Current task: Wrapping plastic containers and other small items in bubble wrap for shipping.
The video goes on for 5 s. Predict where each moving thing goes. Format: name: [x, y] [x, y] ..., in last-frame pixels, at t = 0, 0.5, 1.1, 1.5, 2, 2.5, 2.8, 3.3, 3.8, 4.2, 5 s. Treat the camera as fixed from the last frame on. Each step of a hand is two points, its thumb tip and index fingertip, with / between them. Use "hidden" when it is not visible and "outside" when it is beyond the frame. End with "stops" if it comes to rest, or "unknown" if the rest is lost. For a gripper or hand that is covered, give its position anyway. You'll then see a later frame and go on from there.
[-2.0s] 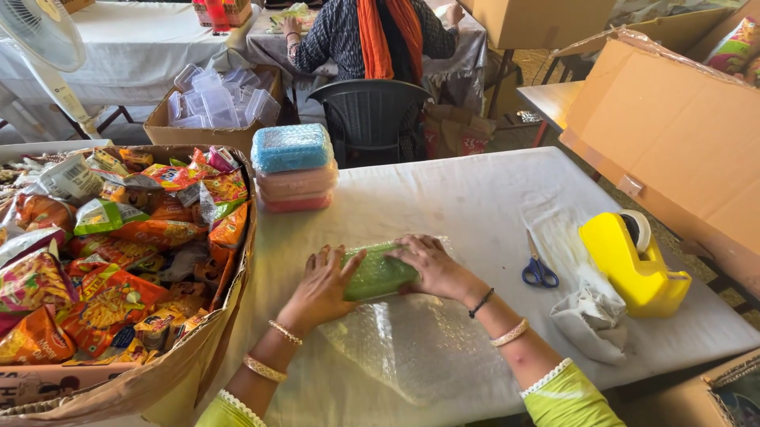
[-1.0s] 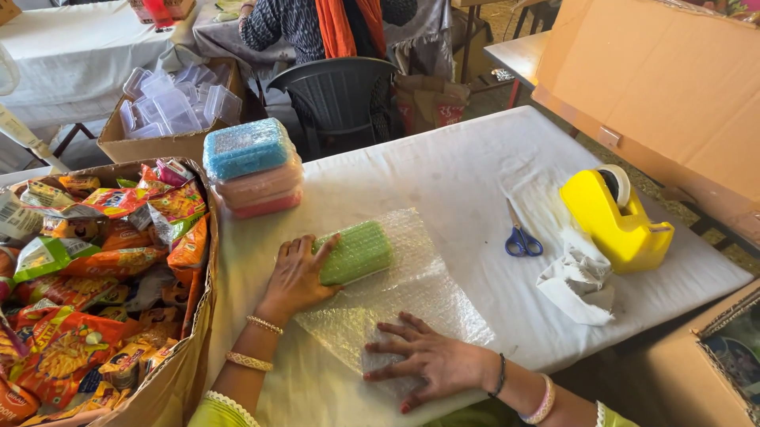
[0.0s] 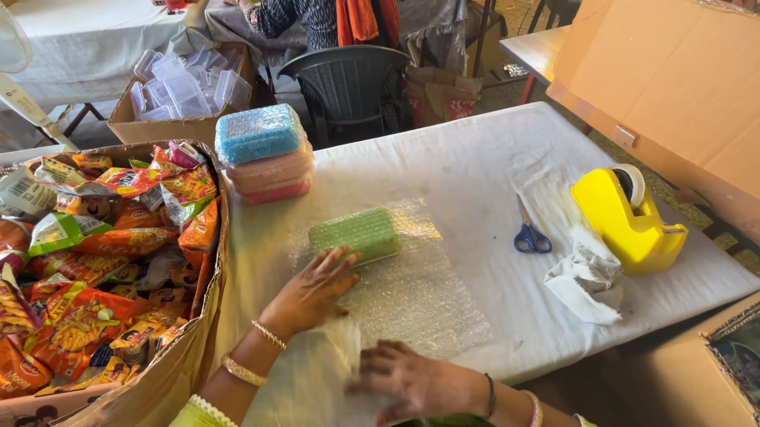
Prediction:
blue-handled scissors: [530, 231] [521, 225] [508, 266] [493, 256] [501, 247] [493, 262] [485, 263] [489, 265] [477, 252] stops
left hand: [337, 300]/[359, 272] [364, 314]/[363, 279] [384, 344]/[372, 284] [396, 329]/[369, 284] [398, 326]/[380, 272] [397, 328]/[380, 273] [398, 328]/[382, 274] [397, 330]/[386, 275] [398, 328]/[387, 276] [399, 327]/[390, 277] [402, 330]/[435, 305]
right hand: [379, 420]/[350, 384] [509, 247]/[509, 228] [513, 253]/[508, 226] [505, 268]/[495, 245] [515, 258]/[496, 246] [506, 276]/[502, 279] [498, 280]/[498, 282] [502, 287]/[508, 278] [497, 270]/[492, 268] [492, 270]/[487, 268] [491, 279]/[497, 271]

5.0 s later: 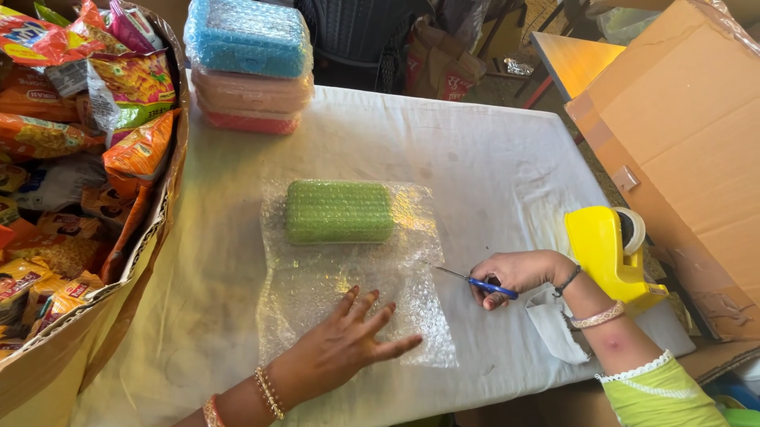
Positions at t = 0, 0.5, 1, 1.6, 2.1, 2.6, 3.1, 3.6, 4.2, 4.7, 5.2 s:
blue-handled scissors: [475, 281] [473, 288] [462, 288] [458, 282] [446, 287] [438, 285] [441, 285] [429, 282] [416, 281] [406, 280] [398, 279]
left hand: [370, 342]/[417, 326] [403, 356]/[409, 315] [399, 347]/[424, 323] [405, 352]/[430, 329] [407, 352]/[433, 332] [411, 355]/[436, 334] [417, 359]/[444, 334] [417, 360]/[449, 339] [419, 362]/[452, 342] stops
right hand: [486, 315]/[488, 304] [488, 324]/[487, 310] [475, 319]/[476, 309] [471, 316]/[471, 304] [459, 321]/[464, 303] [451, 319]/[458, 302] [454, 320]/[459, 301] [439, 313]/[448, 301] [426, 312]/[439, 291] [414, 311]/[431, 288] [407, 310]/[423, 287]

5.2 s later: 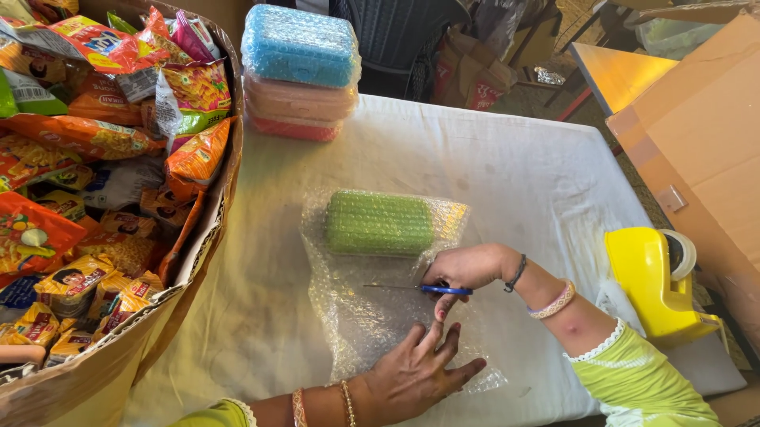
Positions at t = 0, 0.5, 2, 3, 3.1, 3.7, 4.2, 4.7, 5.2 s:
bubble wrap sheet: [384, 279] [382, 278] [384, 282] [380, 276] [379, 276] [367, 275] [362, 275] [355, 275] [351, 272]
blue-handled scissors: [426, 288] [420, 289] [421, 291] [409, 290] [408, 290] [395, 291] [385, 293] [374, 296] [363, 294]
left hand: [452, 379]/[482, 358] [452, 380]/[482, 358] [456, 388]/[487, 363] [398, 380]/[370, 324] [384, 365]/[361, 320] [380, 369]/[355, 308] [376, 374]/[355, 310] [375, 378]/[353, 313] [376, 382]/[356, 313]
right hand: [436, 320]/[451, 297] [428, 323]/[439, 300] [433, 326]/[449, 300] [420, 326]/[433, 304] [417, 326]/[432, 304] [405, 331]/[420, 299] [392, 335]/[409, 299] [382, 336]/[397, 300] [371, 327]/[385, 295]

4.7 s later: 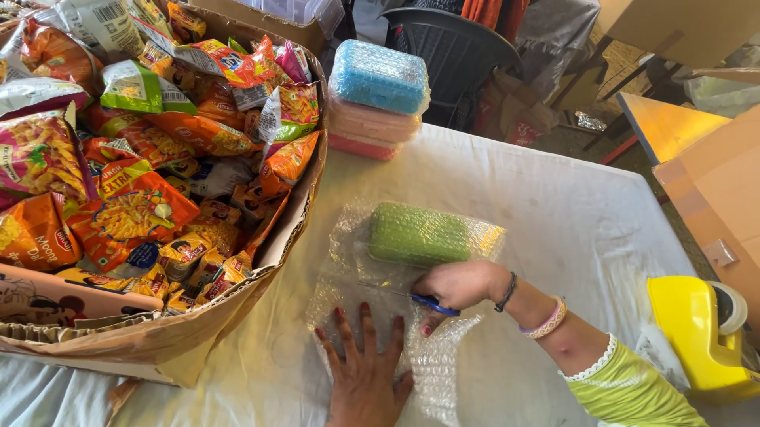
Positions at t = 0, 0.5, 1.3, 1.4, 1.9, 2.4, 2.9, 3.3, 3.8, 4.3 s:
bubble wrap sheet: [401, 279] [398, 276] [396, 271] [397, 271] [401, 256] [413, 248] stops
blue-handled scissors: [418, 299] [407, 297] [402, 293] [403, 294] [385, 290] [377, 291] [541, 266] [549, 299] [579, 319] [579, 319]
bubble wrap offcut: hidden hidden hidden hidden hidden [453, 359] [460, 399] [440, 389] [510, 383] outside
left hand: [413, 375]/[398, 312] [412, 379]/[400, 313] [418, 375]/[402, 314] [417, 376]/[402, 314] [419, 377]/[400, 317] [422, 378]/[404, 323] [418, 400]/[420, 388] [409, 383]/[414, 368] [472, 408]/[502, 379] [441, 337]/[454, 320]
right hand: [423, 336]/[437, 307] [412, 328]/[425, 302] [407, 328]/[418, 299] [411, 330]/[421, 300] [400, 303]/[397, 295] [384, 323]/[392, 296] [506, 279]/[541, 253] [534, 315]/[540, 289] [510, 414]/[515, 363] outside

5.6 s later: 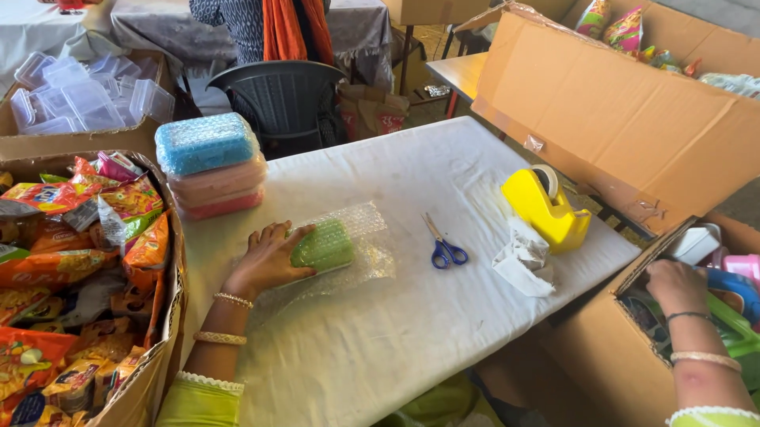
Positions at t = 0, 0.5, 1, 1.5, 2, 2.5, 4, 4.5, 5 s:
green plastic container: [313, 249] [312, 249] [308, 251] [320, 251] [333, 249] [328, 251] [335, 249] stops
bubble wrap sheet: [323, 261] [322, 260] [317, 260] [328, 260] [344, 267] [335, 268] [334, 237] [339, 243] [333, 255]
blue-handled scissors: [443, 247] [443, 247] [484, 220] [494, 236] stops
left hand: [315, 276]/[312, 226] [307, 283]/[313, 228] [305, 284]/[311, 230] [315, 282]/[318, 231] [330, 285]/[328, 227] [274, 297]/[303, 225] [324, 283]/[325, 230] [325, 281]/[325, 228] [318, 286]/[319, 224]
right hand: [653, 283]/[648, 280] [558, 256]/[555, 249] [461, 242]/[464, 230] [395, 258]/[388, 255] [371, 217]/[371, 207] [368, 274]/[338, 229] [377, 298]/[374, 279] [358, 314]/[360, 309] [378, 226]/[378, 216]

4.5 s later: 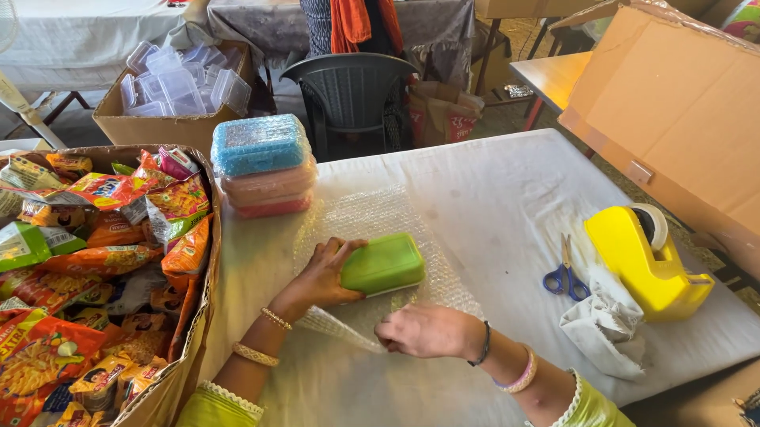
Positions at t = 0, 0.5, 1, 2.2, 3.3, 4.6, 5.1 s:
green plastic container: [380, 264] [374, 268] [372, 274] [368, 281] stops
bubble wrap sheet: [378, 263] [373, 270] [372, 283] [368, 297] [371, 271] [382, 288] [380, 287]
left hand: [359, 300]/[367, 243] [351, 306]/[360, 237] [346, 312]/[354, 248] [330, 246]/[336, 214] [341, 208]/[323, 215] [361, 212]/[348, 211] [357, 206]/[343, 214]
right hand: [389, 346]/[392, 341] [426, 244]/[428, 232] [431, 249]/[431, 239] [415, 262]/[423, 252] [407, 205]/[408, 208] [420, 185]/[419, 192] [417, 186]/[419, 199]

